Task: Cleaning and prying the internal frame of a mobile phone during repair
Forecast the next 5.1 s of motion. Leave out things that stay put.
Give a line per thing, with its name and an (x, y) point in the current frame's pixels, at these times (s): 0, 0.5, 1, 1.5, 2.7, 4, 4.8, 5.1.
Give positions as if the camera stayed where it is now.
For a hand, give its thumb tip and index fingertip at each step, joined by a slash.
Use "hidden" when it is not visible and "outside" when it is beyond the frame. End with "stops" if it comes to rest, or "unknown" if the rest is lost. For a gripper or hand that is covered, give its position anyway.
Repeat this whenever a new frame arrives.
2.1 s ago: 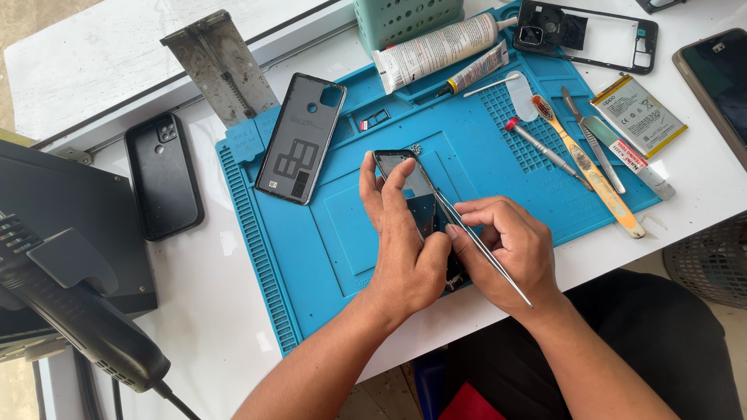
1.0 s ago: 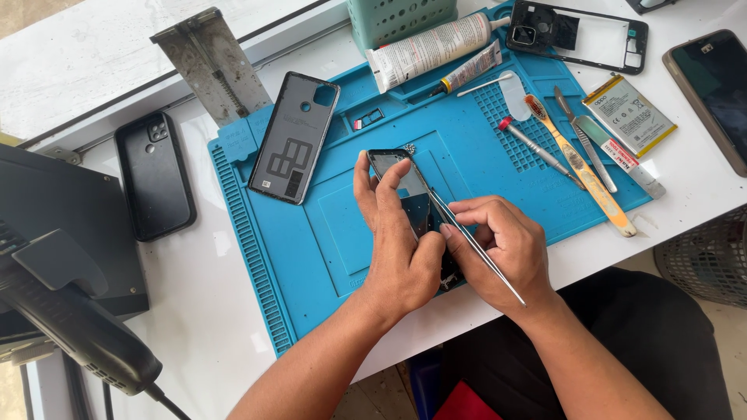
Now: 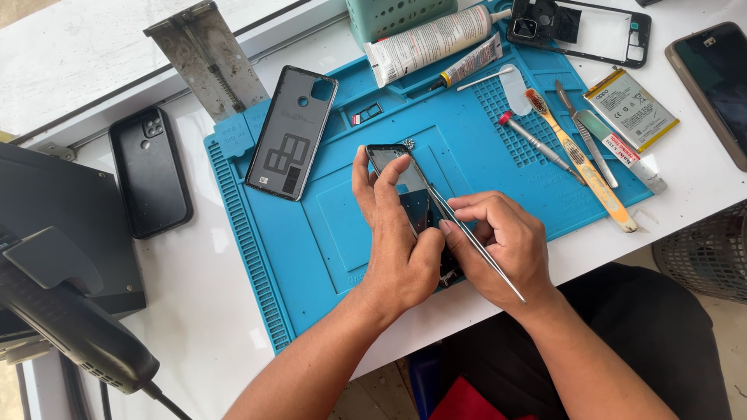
metal tweezers: (476, 245) (477, 243) (493, 239) (492, 241) (495, 239) stops

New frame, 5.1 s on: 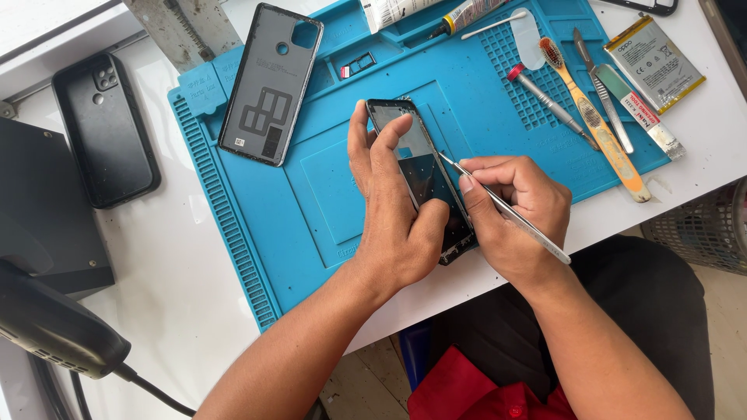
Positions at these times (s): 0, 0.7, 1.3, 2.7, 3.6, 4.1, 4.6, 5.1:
phone internal frame: (421, 177) (436, 183) (455, 188) (496, 185) (494, 182) (491, 182) stops
metal tweezers: (505, 209) (579, 239) (565, 231) (608, 206) (608, 199) (626, 194) (649, 192) (637, 190)
left hand: (431, 208)/(414, 125) (433, 222)/(416, 119) (433, 232)/(413, 121) (472, 259)/(510, 218) (471, 256)/(510, 177) (470, 257)/(502, 175) (467, 253)/(507, 169) (469, 254)/(510, 199)
right hand: (464, 179)/(472, 177) (527, 210)/(516, 161) (510, 184)/(513, 158) (538, 171)/(529, 183) (544, 162)/(532, 174) (557, 154)/(553, 165) (554, 149)/(579, 149) (557, 149)/(565, 141)

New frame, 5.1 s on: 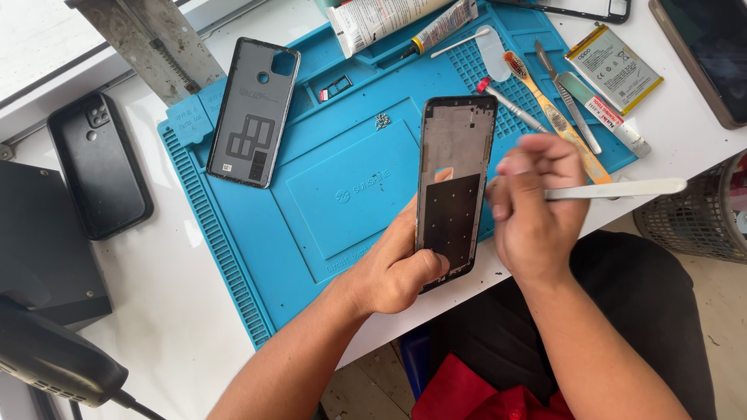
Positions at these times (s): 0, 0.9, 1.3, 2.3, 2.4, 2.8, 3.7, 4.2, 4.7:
phone internal frame: (453, 189) (460, 195) (457, 193) (458, 191) (459, 190) (450, 188) (447, 190) (422, 174) (378, 153)
metal tweezers: (593, 191) (577, 190) (588, 174) (602, 161) (619, 176) (630, 195) (645, 301) (492, 93) (389, 91)
left hand: (440, 263)/(475, 208) (441, 265)/(478, 218) (437, 260)/(471, 211) (439, 261)/(474, 187) (437, 259)/(467, 180) (434, 254)/(468, 186) (439, 254)/(484, 198) (428, 247)/(462, 184) (406, 208)/(414, 144)
right hand: (518, 158)/(525, 150) (504, 166)/(495, 170) (504, 165)/(497, 170) (529, 147)/(524, 168) (552, 145)/(549, 164) (633, 155)/(615, 161) (601, 261)/(585, 255) (450, 143)/(456, 126) (395, 104)/(419, 115)

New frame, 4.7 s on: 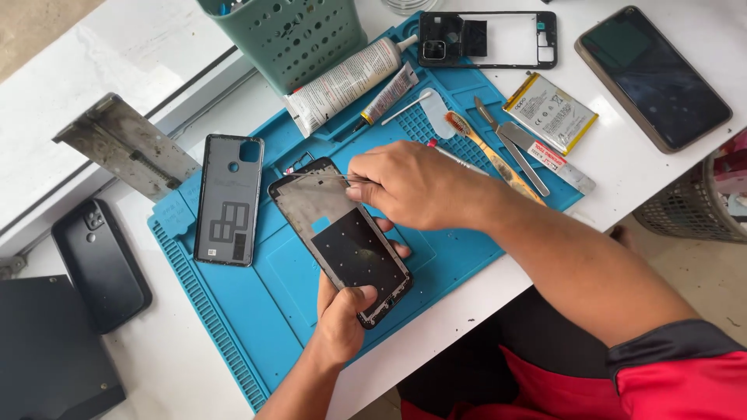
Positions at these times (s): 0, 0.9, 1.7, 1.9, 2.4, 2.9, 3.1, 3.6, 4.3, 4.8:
phone internal frame: (341, 239) (348, 240) (349, 235) (345, 237) (362, 252) stops
metal tweezers: (344, 178) (378, 135) (501, 249) (522, 286) (399, 142) (388, 172) (388, 180) (385, 191) (382, 162) (396, 150)
left hand: (370, 288)/(373, 222) (376, 307)/(382, 233) (362, 304)/(385, 239) (362, 305)/(383, 241) (371, 320)/(386, 243) (370, 312)/(380, 238) (371, 312)/(385, 242) (372, 310)/(391, 253) (361, 313)/(397, 258) (364, 313)/(396, 257)
right hand: (351, 190)/(375, 194) (371, 159)/(385, 183) (464, 294)/(468, 285) (487, 334)/(487, 321) (385, 189)/(391, 187) (383, 200)/(393, 209) (381, 199)/(402, 207) (378, 201)/(405, 209) (382, 193)/(398, 204) (386, 168)/(394, 186)

